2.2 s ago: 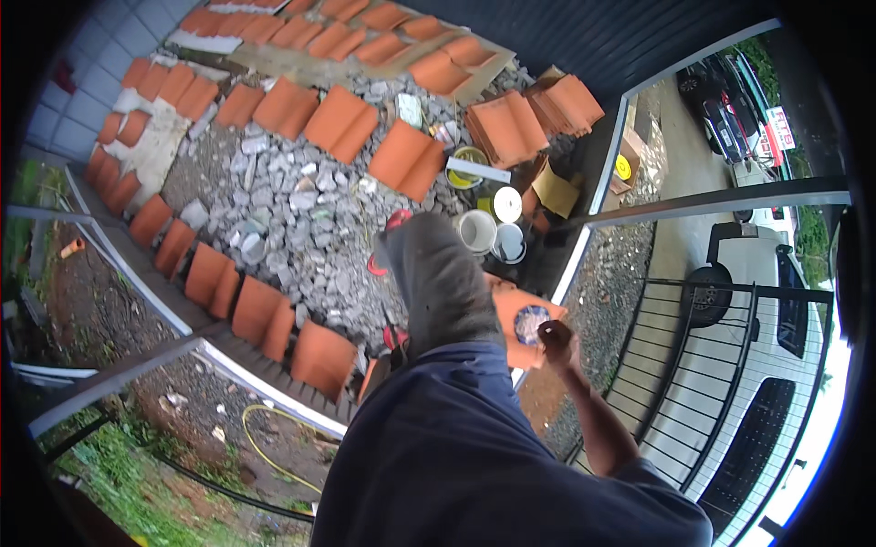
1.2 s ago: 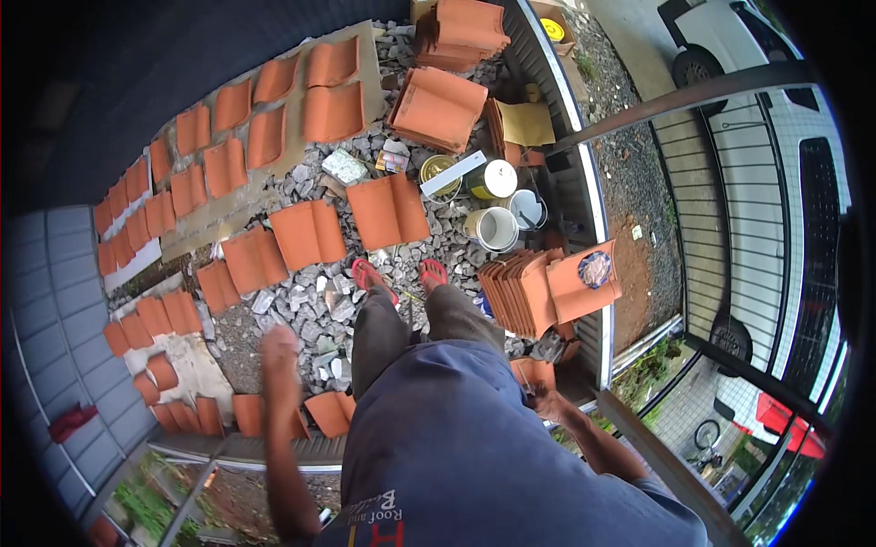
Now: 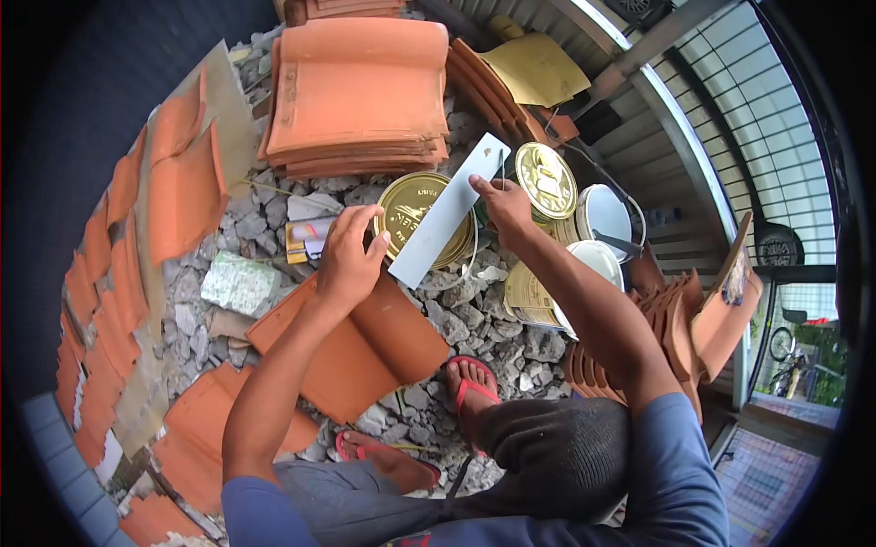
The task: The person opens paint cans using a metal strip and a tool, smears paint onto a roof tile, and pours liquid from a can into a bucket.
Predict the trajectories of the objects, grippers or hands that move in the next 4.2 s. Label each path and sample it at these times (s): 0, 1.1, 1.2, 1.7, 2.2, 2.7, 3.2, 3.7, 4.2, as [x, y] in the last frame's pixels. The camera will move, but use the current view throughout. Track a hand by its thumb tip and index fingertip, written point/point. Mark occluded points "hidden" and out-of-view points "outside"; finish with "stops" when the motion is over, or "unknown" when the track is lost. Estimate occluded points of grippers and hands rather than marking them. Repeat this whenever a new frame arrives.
flat metal strip, grey with a red back: [449, 211] [491, 354] stops
thin metal prying tool: [502, 167] [489, 260] [492, 251] [532, 218] [493, 277] [508, 260] [513, 237] [507, 279] [520, 287]
left hand: [383, 236]/[380, 213] [429, 201]/[414, 172] [430, 201]/[416, 172] [474, 239]/[474, 226] [483, 279]/[473, 276] [430, 211]/[418, 171] stops
right hand: [470, 177]/[476, 193] [507, 263]/[503, 265] [511, 259]/[506, 260] [561, 213]/[555, 211] [488, 285]/[489, 266] [491, 263]/[490, 262] [477, 252]/[482, 257] [488, 272]/[481, 269] [488, 275]/[481, 270]

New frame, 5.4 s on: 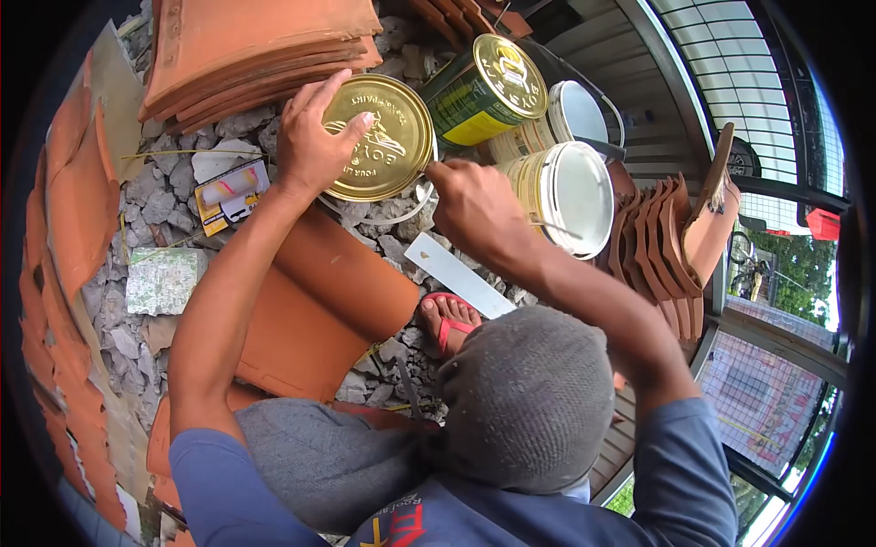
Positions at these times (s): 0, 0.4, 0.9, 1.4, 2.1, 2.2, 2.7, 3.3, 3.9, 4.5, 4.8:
thin metal prying tool: [501, 202] [502, 201] [466, 207] [488, 209] [498, 155] [512, 137] [505, 112] [493, 99] [517, 95] [470, 129] [473, 135]
right hand: [450, 195]/[435, 183] [451, 188]/[441, 181] [446, 201]/[432, 179] [446, 195]/[429, 184] [479, 149]/[470, 147] [481, 143]/[471, 139] [475, 129]/[460, 125] [455, 112]/[461, 121] [467, 118]/[450, 120] [451, 129]/[441, 128] [445, 131]/[433, 125]

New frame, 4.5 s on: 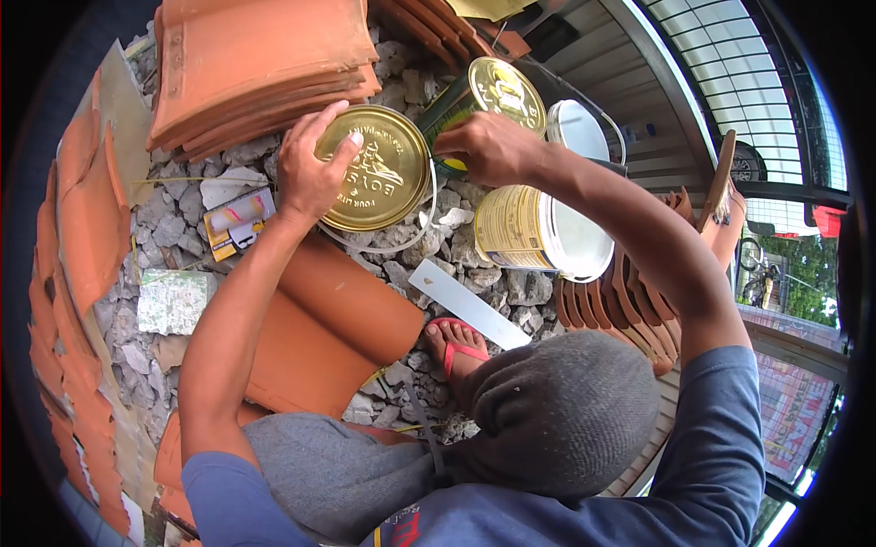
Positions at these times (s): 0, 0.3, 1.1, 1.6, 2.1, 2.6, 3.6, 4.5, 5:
round gold paint can lid: [370, 167] [370, 167] [367, 161] [393, 148] [381, 154] [382, 153] [385, 150] [371, 161] [368, 160]
green and yellow paint can with white handle: [371, 175] [371, 175] [368, 180] [396, 168] [388, 173] [378, 177] stops
thin metal prying tool: [472, 156] [475, 162] [456, 181] [477, 187] [496, 194] [482, 179] [514, 208] [444, 238] [444, 203]
left hand: [358, 135]/[347, 103] [358, 133]/[350, 103] [344, 109]/[354, 104] [327, 142]/[329, 136] [352, 115]/[336, 105] [362, 112]/[342, 106] [359, 112]/[339, 105] [432, 149]/[435, 128] [451, 127]/[431, 126]
right hand: [454, 156]/[444, 156] [448, 159]/[436, 153] [428, 190]/[440, 175] [423, 119]/[426, 108] [463, 185]/[463, 183] [460, 178]/[453, 181] [456, 195]/[454, 198] [438, 157]/[433, 165] [434, 157]/[428, 166]

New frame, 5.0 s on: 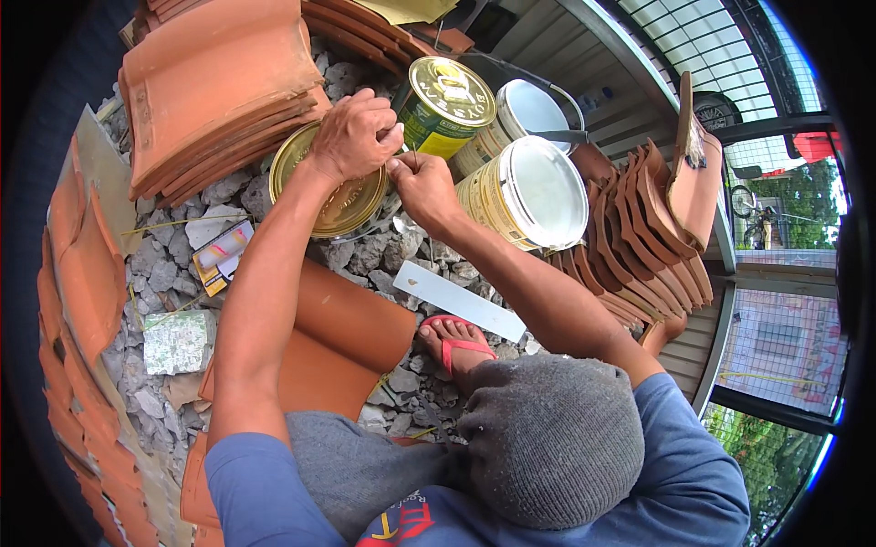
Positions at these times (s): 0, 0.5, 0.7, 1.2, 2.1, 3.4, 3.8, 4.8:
flat metal strip, grey with a red back: [460, 301] [460, 301] [460, 301] [460, 301] [460, 301] [460, 301] [459, 302] [409, 329]
round gold paint can lid: [330, 178] [320, 188] [343, 177] [373, 155] [316, 189] [140, 376] [179, 336] [179, 336]
thin metal prying tool: [408, 202] [399, 196] hidden hidden [406, 176] hidden hidden hidden
left hand: [396, 128]/[379, 132] [396, 140]/[380, 143] [413, 134]/[392, 140] [408, 128]/[400, 129] [351, 111]/[318, 131] [107, 365]/[116, 380] [109, 363]/[116, 382] [375, 336]/[385, 317]
right hand: [388, 161]/[387, 171] [388, 167]/[386, 171] [406, 163]/[405, 171] [411, 146]/[411, 163] [396, 159]/[401, 175] [434, 268]/[434, 249] [470, 289]/[465, 258] [448, 334]/[452, 328]

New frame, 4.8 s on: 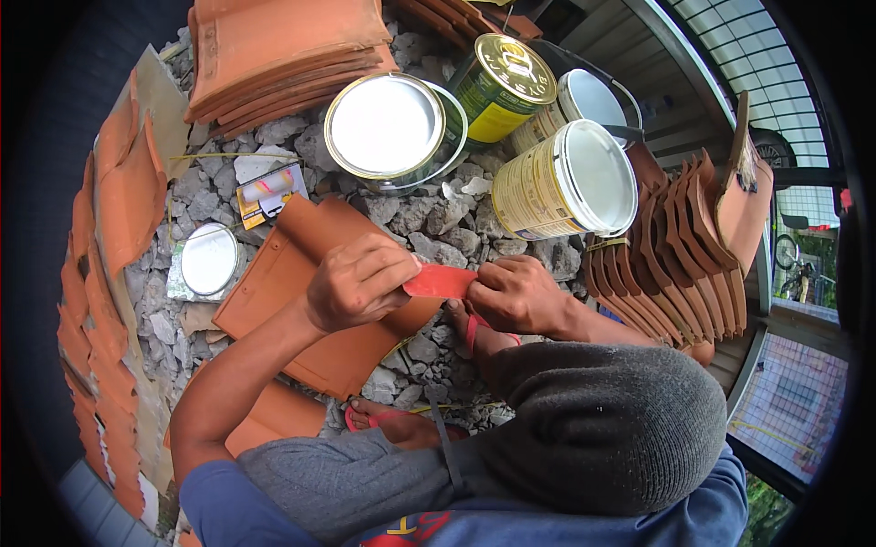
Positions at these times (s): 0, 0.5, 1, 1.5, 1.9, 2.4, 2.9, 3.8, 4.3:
flat metal strip, grey with a red back: [441, 282] [499, 211] [488, 214] [496, 192] [462, 291] outside [413, 83] [408, 62] [386, 75]
left hand: [404, 285]/[418, 264] [434, 236]/[430, 221] [433, 269]/[424, 264] [438, 258]/[440, 239] [349, 218]/[361, 184] [278, 358]/[271, 352] [369, 456]/[356, 447] [398, 475]/[386, 453] outside
right hand: [479, 301]/[484, 294] [518, 193]/[514, 181] [553, 156]/[529, 157] [541, 158]/[513, 158] [571, 336]/[521, 314] outside/[471, 0] [417, 90]/[421, 90] [412, 70]/[406, 68] [403, 81]/[396, 73]

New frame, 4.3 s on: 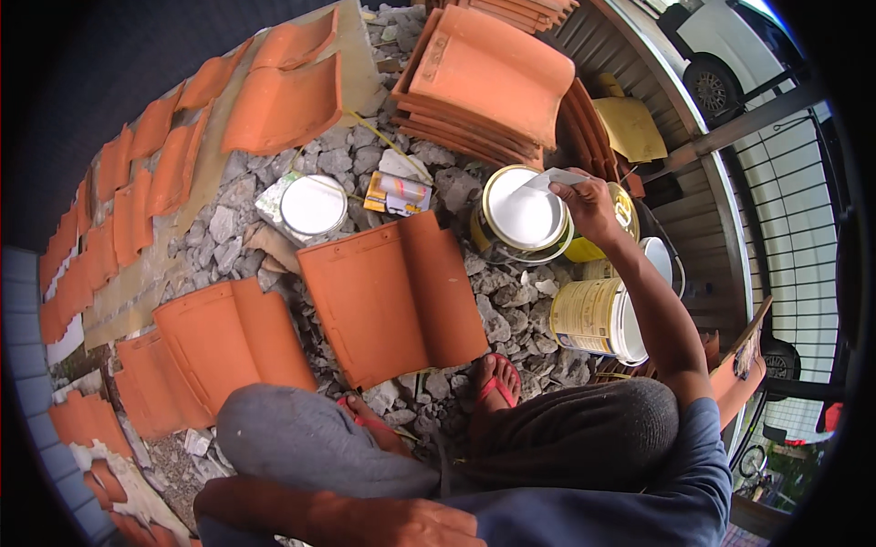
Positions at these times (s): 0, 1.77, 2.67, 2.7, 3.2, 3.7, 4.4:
flat metal strip, grey with a red back: [550, 182] [534, 184] [547, 186] [541, 188] [552, 179] [567, 172] [564, 169]
left hand: outside [299, 383]/[318, 367] [317, 370]/[327, 368] [318, 370]/[326, 367] [333, 380]/[338, 362] [324, 398]/[334, 365] [333, 397]/[343, 370]
right hand: [551, 189]/[549, 181] [532, 193]/[534, 189] [545, 191]/[543, 183] [542, 194]/[539, 185] [553, 175]/[558, 185] [589, 171]/[583, 164] [581, 151]/[578, 155]

